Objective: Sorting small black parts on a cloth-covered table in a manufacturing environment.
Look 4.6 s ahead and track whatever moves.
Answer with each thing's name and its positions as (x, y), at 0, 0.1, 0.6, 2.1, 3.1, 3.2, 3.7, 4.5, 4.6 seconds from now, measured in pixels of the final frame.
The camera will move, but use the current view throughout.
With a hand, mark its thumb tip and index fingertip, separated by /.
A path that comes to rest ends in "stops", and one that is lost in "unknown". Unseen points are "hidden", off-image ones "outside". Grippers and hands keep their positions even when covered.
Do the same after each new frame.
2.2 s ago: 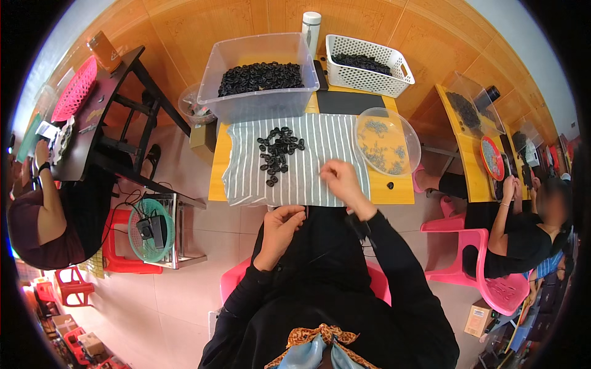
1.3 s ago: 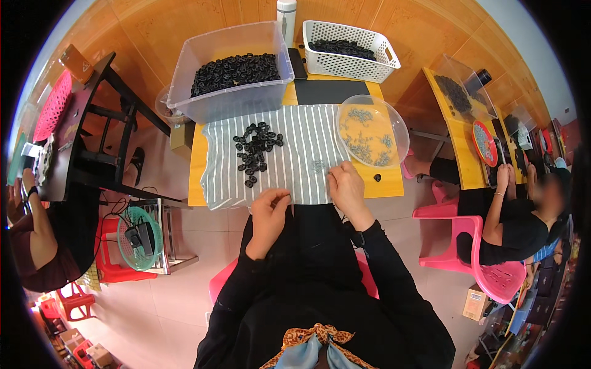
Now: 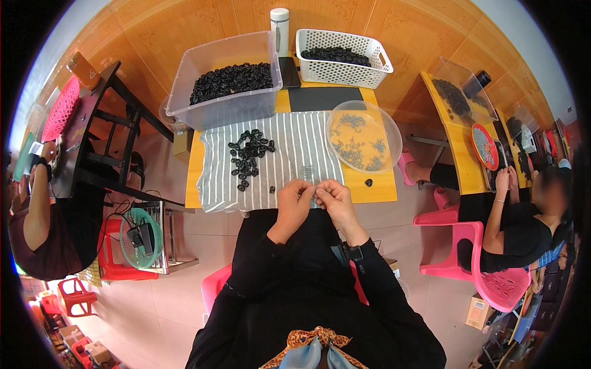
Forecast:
small black plastic insert: (272, 189) (272, 189) (272, 189) (288, 207) (287, 213) (285, 213) (279, 213) (238, 213) (250, 218)
left hand: (313, 189)/(312, 189) (311, 189)/(310, 190) (314, 190)/(314, 191) (284, 206)/(285, 202) (284, 215)/(287, 210) (284, 214)/(286, 210) (277, 214)/(279, 210) (234, 210)/(235, 205) (247, 219)/(248, 211)
right hand: (317, 189)/(315, 191) (317, 189)/(315, 191) (319, 188)/(318, 189) (300, 202)/(299, 203) (294, 210)/(294, 210) (293, 210)/(293, 211) (287, 210)/(285, 209) (252, 184)/(254, 181) (254, 184)/(256, 181)

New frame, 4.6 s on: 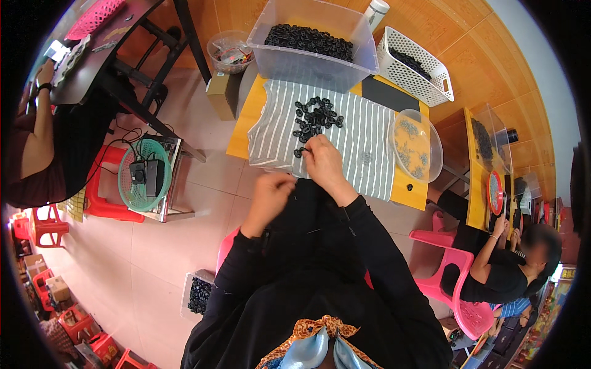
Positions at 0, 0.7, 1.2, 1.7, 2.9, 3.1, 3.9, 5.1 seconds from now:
black oval plastic shell: (304, 150) (353, 180) (344, 168) (344, 168) (342, 184) (341, 185) (338, 188) (345, 196)
small black plastic insert: (295, 185) (326, 191) (327, 181) (332, 188) (338, 189) (338, 190) (336, 191) hidden
left hand: (290, 185)/(293, 178) (320, 196)/(322, 192) (324, 178)/(327, 172) (326, 188)/(329, 182) (334, 193)/(338, 177) (334, 193)/(338, 177) (332, 192)/(337, 180) (338, 200)/(342, 192)
right hand: (308, 152)/(312, 150) (350, 181)/(350, 178) (333, 187)/(332, 184) (341, 186)/(341, 188) (347, 181)/(345, 178) (346, 183)/(344, 179) (344, 187)/(342, 185) (344, 202)/(348, 194)

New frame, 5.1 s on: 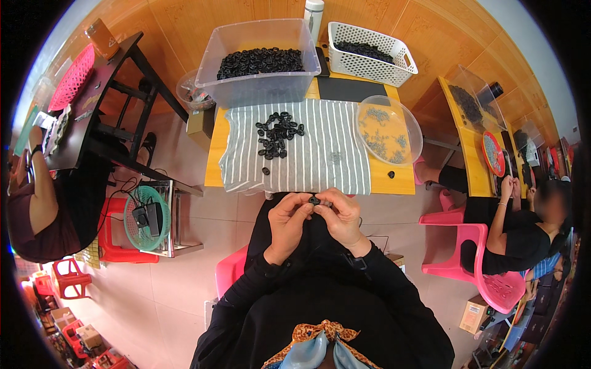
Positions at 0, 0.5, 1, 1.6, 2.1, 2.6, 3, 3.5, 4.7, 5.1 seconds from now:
small black plastic insert: hidden hidden hidden hidden hidden hidden hidden hidden (297, 173) (307, 183)
left hand: (310, 205)/(312, 196) (308, 206)/(310, 198) (311, 206)/(313, 191) (314, 214)/(315, 197) (313, 215)/(315, 196) (313, 214)/(314, 199) (300, 208)/(298, 190) (287, 201)/(290, 196) unknown
right hand: (318, 206)/(318, 197) (316, 207)/(315, 199) (318, 207)/(319, 194) (319, 214)/(319, 205) (319, 213)/(318, 200) (320, 211)/(320, 203) (342, 165)/(341, 154) (305, 176)/(302, 175) (303, 176)/(304, 172) (312, 182)/(311, 180)

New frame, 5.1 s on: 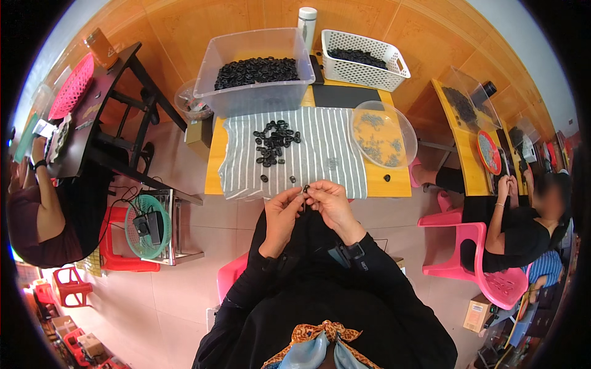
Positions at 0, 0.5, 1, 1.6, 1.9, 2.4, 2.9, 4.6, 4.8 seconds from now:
black oval plastic shell: (264, 178) (264, 178) (264, 178) (264, 178) (264, 178) (264, 178) (264, 178) (264, 178) (308, 178)
small black plastic insert: (306, 189) (308, 202) (312, 202) (312, 204) (313, 205) (313, 205) (312, 205) (291, 202) (292, 203)
left hand: (302, 197)/(303, 190) (304, 201)/(306, 200) (307, 207)/(310, 198) (309, 212)/(311, 199) (310, 211)/(311, 198) (310, 211)/(312, 198) (311, 212)/(311, 197) (287, 207)/(287, 197) (289, 208)/(290, 197)
right hand: (311, 188)/(309, 186) (335, 187)/(334, 185) (320, 204)/(320, 202) (322, 210)/(320, 207) (320, 204)/(317, 204) (319, 203)/(315, 204) (318, 203)/(315, 205) (318, 184)/(318, 181) (313, 183)/(315, 180)

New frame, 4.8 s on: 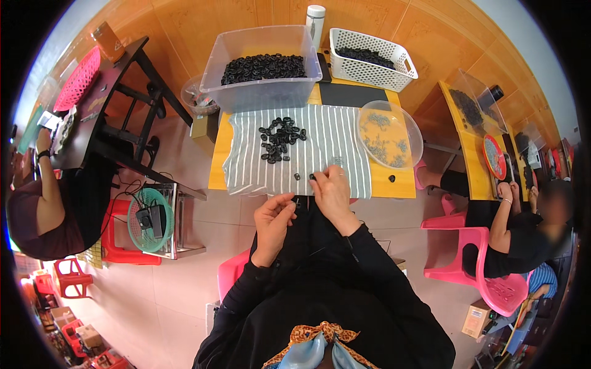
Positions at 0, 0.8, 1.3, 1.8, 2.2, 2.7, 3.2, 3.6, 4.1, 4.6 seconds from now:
black oval plastic shell: (312, 176) (314, 186) (312, 194) (309, 196) (310, 196) (312, 198) (314, 201) stops
small black plastic insert: (295, 200) (303, 198) (309, 199) (308, 200) hidden hidden hidden hidden hidden hidden
left hand: (292, 205)/(293, 195) (301, 203)/(302, 192) (307, 204)/(309, 190) (306, 203)/(308, 190) (306, 202)/(307, 190) (307, 204)/(309, 191) (309, 209)/(310, 194) stops
right hand: (316, 181)/(319, 178) (317, 187)/(315, 184) (317, 193)/(314, 189) (316, 195)/(312, 193) (315, 196)/(312, 194) (314, 208)/(313, 193) (317, 207)/(315, 197) (319, 205)/(316, 199) (317, 209)/(315, 200) (316, 211)/(315, 198)

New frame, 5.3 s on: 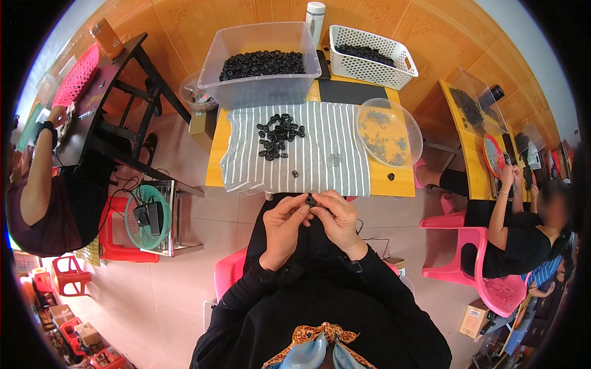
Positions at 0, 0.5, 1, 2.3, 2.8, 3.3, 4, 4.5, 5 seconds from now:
small black plastic insert: (295, 173) (295, 173) (295, 173) (300, 198) (304, 196) (301, 196) (300, 196) (300, 197) (305, 196)
left hand: (307, 208)/(307, 194) (307, 209)/(309, 199) (309, 210)/(309, 197) (296, 196)/(303, 193) stops
right hand: (314, 208)/(314, 195) (315, 208)/(313, 198) (326, 203)/(323, 195) (307, 201)/(305, 202) (337, 165)/(337, 164) (331, 166)/(332, 163) (334, 163)/(334, 162) (311, 180)/(308, 178) (310, 187)/(308, 189)

